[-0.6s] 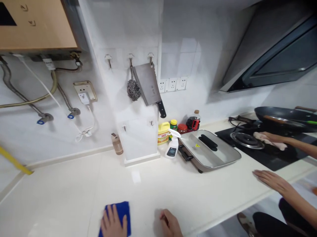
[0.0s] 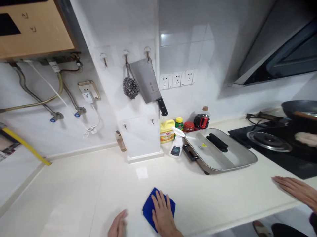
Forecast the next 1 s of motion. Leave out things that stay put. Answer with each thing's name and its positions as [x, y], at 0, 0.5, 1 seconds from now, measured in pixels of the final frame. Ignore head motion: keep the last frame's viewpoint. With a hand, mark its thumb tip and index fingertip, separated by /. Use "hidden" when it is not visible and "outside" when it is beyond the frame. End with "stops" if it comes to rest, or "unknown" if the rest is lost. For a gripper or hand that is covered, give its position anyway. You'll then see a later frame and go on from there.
blue cleaning cloth: [158, 209] [183, 199] [232, 198]
right hand: [156, 211]/[153, 196] [179, 201]/[174, 187] [223, 194]/[228, 184]

